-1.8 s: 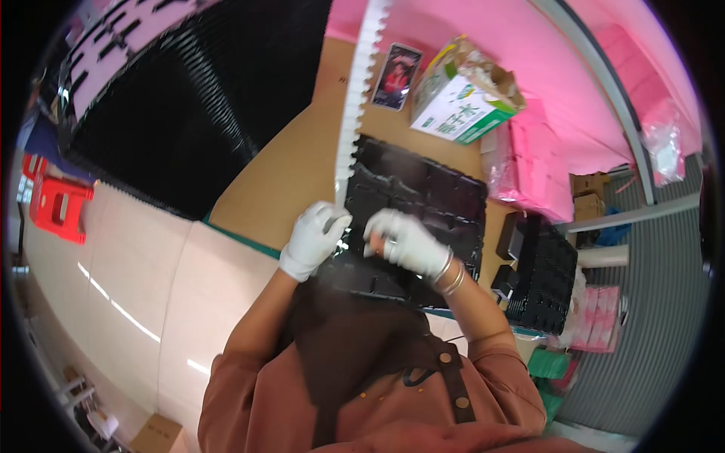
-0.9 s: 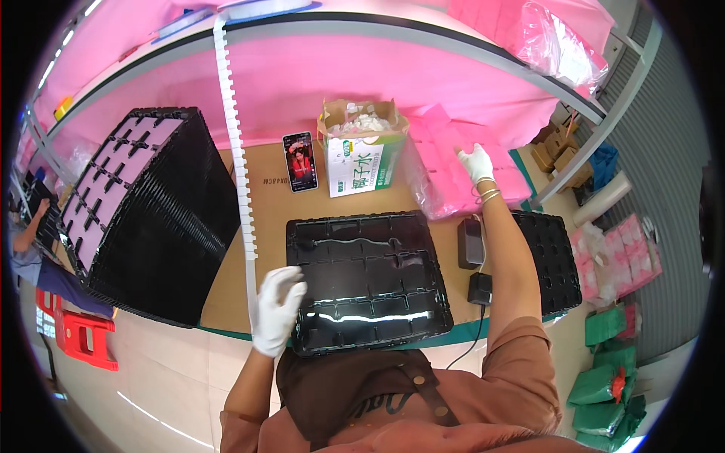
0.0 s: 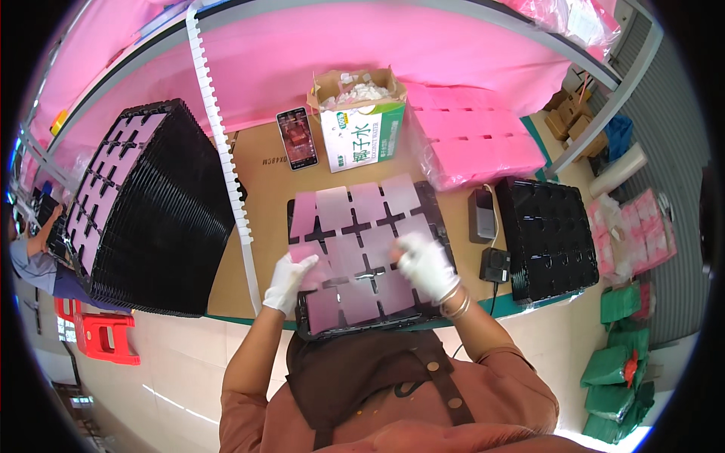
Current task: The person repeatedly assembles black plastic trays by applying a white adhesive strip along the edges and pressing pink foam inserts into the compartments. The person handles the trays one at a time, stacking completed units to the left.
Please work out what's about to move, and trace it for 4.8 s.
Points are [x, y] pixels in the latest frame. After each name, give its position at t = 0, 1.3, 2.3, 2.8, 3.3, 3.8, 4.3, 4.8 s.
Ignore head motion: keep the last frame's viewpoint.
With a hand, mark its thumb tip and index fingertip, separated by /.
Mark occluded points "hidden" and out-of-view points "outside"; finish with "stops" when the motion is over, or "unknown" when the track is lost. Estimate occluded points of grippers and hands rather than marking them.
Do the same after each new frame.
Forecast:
black plastic tray: [368, 256] [368, 256] [368, 256] [371, 257] [340, 260] [79, 178] [109, 175] [111, 175]
pink foam sheet: [360, 251] [372, 258] [370, 257] [371, 257] [339, 263] [80, 176] [110, 174] [111, 174]
left hand: [315, 257]/[312, 253] [319, 262]/[304, 245] [335, 275]/[319, 242] [304, 319]/[287, 307] [284, 337]/[269, 327] [68, 297]/[52, 276] [82, 257]/[85, 261] [77, 256]/[78, 260]
right hand: [397, 256]/[398, 248] [438, 250]/[444, 250] [427, 227]/[427, 223] [457, 266]/[465, 264] [484, 265]/[488, 255] [594, 278]/[578, 269] [602, 265]/[587, 271] [598, 263]/[585, 268]

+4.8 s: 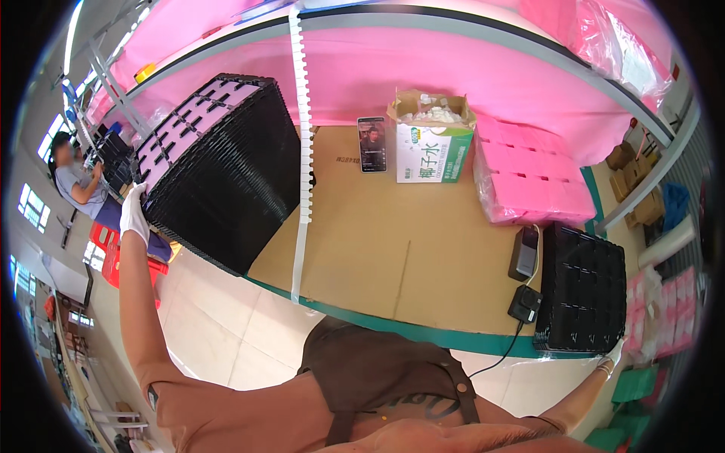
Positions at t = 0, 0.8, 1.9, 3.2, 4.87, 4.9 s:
short stack of black plastic trays: [586, 288] [591, 292] [503, 287] [405, 246] stops
clear plastic wrap: [555, 358] [555, 358] [555, 358] [585, 306] [347, 237] [339, 234]
left hand: [143, 184]/[143, 187] [137, 194]/[128, 185] [350, 292]/[358, 286] [381, 307]/[382, 278] [374, 249]/[371, 233] [365, 242]/[363, 231]
right hand: [627, 333]/[614, 337] [634, 347]/[628, 338] [559, 364]/[594, 335] [586, 333]/[590, 320] [354, 294]/[385, 228] [352, 295]/[390, 225]

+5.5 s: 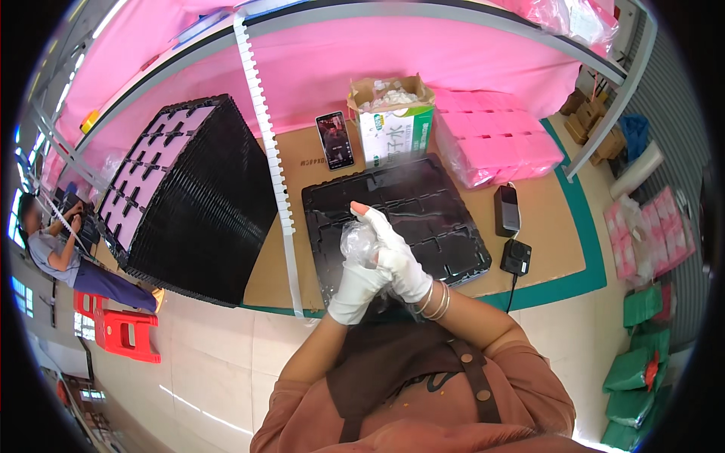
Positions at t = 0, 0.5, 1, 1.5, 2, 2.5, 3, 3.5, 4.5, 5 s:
short stack of black plastic trays: [397, 226] [397, 226] [397, 226] [397, 226] [390, 231] [389, 230] [388, 232] [391, 236] [385, 242] [385, 242]
clear plastic wrap: [359, 242] [306, 233] [373, 246] [426, 181] [392, 86] [396, 107] hidden hidden hidden hidden
white notched adhesive strip: [273, 159] [273, 159] [273, 159] [273, 159] [273, 159] [273, 159] [273, 159] [273, 159] [273, 159] [260, 149]
left hand: [391, 254]/[380, 226] [315, 225]/[313, 214] [379, 256]/[355, 223] [317, 265]/[296, 249] [324, 289]/[321, 279] [324, 295]/[323, 284] [324, 289]/[323, 278] [331, 274]/[320, 262] [284, 228]/[279, 225] [293, 256]/[296, 262]
right hand: [373, 255]/[358, 206] [369, 274]/[363, 265] [389, 241]/[356, 234] [417, 147]/[422, 167] [390, 92]/[393, 83] [398, 117]/[399, 118] [392, 113]/[391, 117] [466, 189]/[476, 185] [431, 217]/[429, 207] [299, 81]/[284, 61]

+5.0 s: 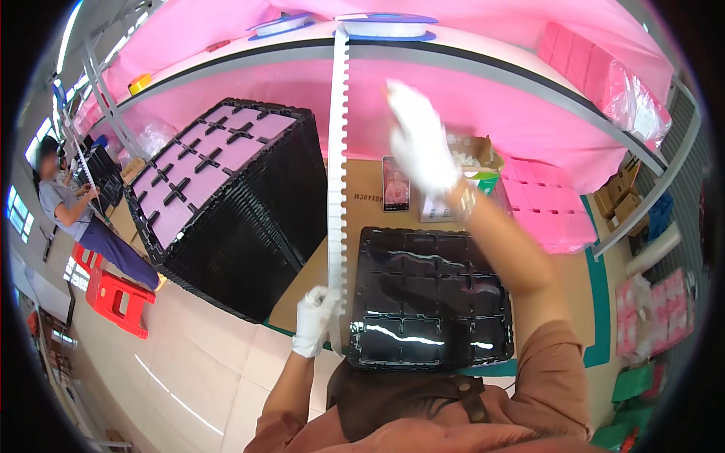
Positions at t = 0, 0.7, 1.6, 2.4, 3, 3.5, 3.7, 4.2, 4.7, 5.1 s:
white notched adhesive strip: [336, 181] [301, 204] [329, 187] [332, 197] [338, 204] [324, 224] [319, 228] [339, 211] [334, 207] [331, 208]
small white adhesive tab: hidden hidden hidden hidden [365, 319] [374, 342] stops
small white adhesive tab: hidden hidden hidden hidden hidden hidden hidden [370, 306] [474, 265] [422, 293]
left hand: [337, 292]/[338, 298] [286, 353]/[291, 358] [341, 296]/[345, 295] [357, 300]/[361, 303] [350, 297]/[357, 301] [345, 301]/[350, 302] [345, 300]/[350, 303] [360, 305]/[365, 304] [361, 296]/[364, 292] [367, 294]/[370, 298]
right hand: [396, 124]/[387, 99] [452, 118]/[443, 95] [378, 289]/[381, 285] [388, 253]/[396, 241] [375, 325]/[380, 320] [381, 338]/[387, 328] [383, 341]/[389, 327] [375, 318]/[377, 313] [477, 262]/[477, 261] [428, 288]/[429, 285]

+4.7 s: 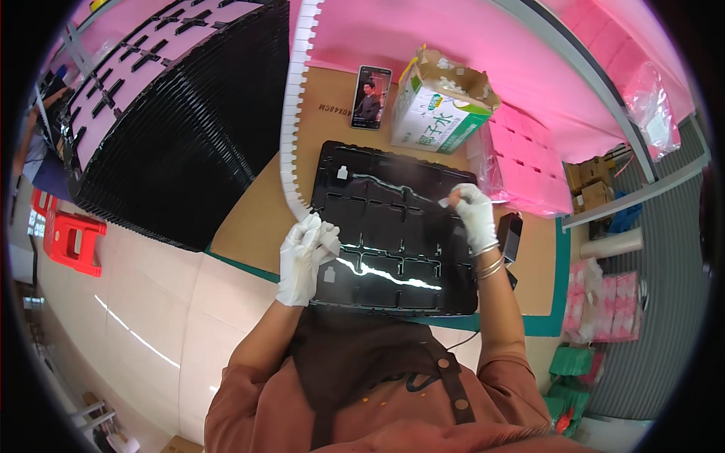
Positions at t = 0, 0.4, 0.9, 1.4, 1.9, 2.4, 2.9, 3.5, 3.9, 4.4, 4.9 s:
white notched adhesive strip: [291, 113] [287, 113] [283, 112] [285, 114] [288, 116] [292, 105] [287, 96] [288, 103] [304, 104] [284, 116] [293, 111]
small white adhesive tab: [444, 203] [385, 226] [473, 92] hidden hidden hidden hidden hidden hidden hidden hidden
small white adhesive tab: hidden hidden hidden hidden hidden hidden hidden hidden [347, 237] [435, 254] [453, 288]
left hand: [314, 224]/[317, 218] [320, 221]/[324, 227] [315, 218]/[322, 233] [327, 222]/[331, 233] [320, 221]/[325, 231] [315, 224]/[317, 234] [318, 226]/[318, 233] [311, 222]/[315, 226] [333, 229]/[338, 235] [313, 229]/[316, 230] [308, 232]/[310, 232]
right hand: [447, 200]/[448, 199] [393, 221]/[394, 218] [478, 96]/[474, 95] [371, 227]/[379, 220] [393, 245]/[407, 243] [463, 187]/[464, 184] [460, 126]/[466, 113] [450, 133]/[452, 125] [354, 243]/[355, 241] [442, 258]/[447, 253] [459, 287]/[464, 283]

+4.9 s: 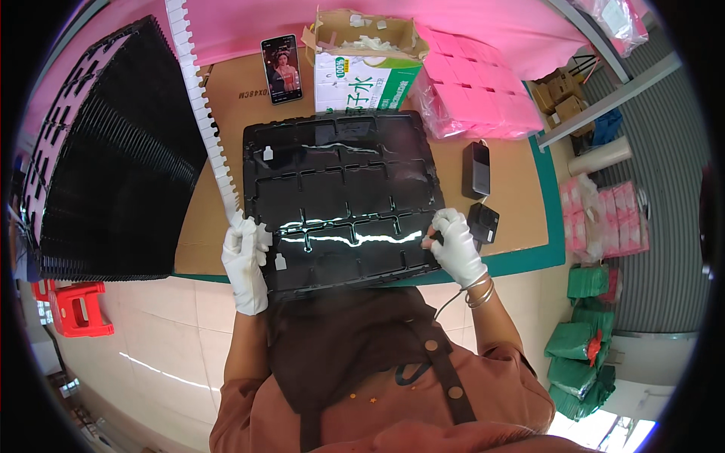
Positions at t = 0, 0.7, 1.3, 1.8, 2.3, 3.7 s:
right hand: [433, 238]/[437, 233] [434, 243]/[436, 233] [436, 239]/[436, 236] [437, 245]/[438, 240] [434, 239]/[436, 233] [287, 144]/[279, 142]

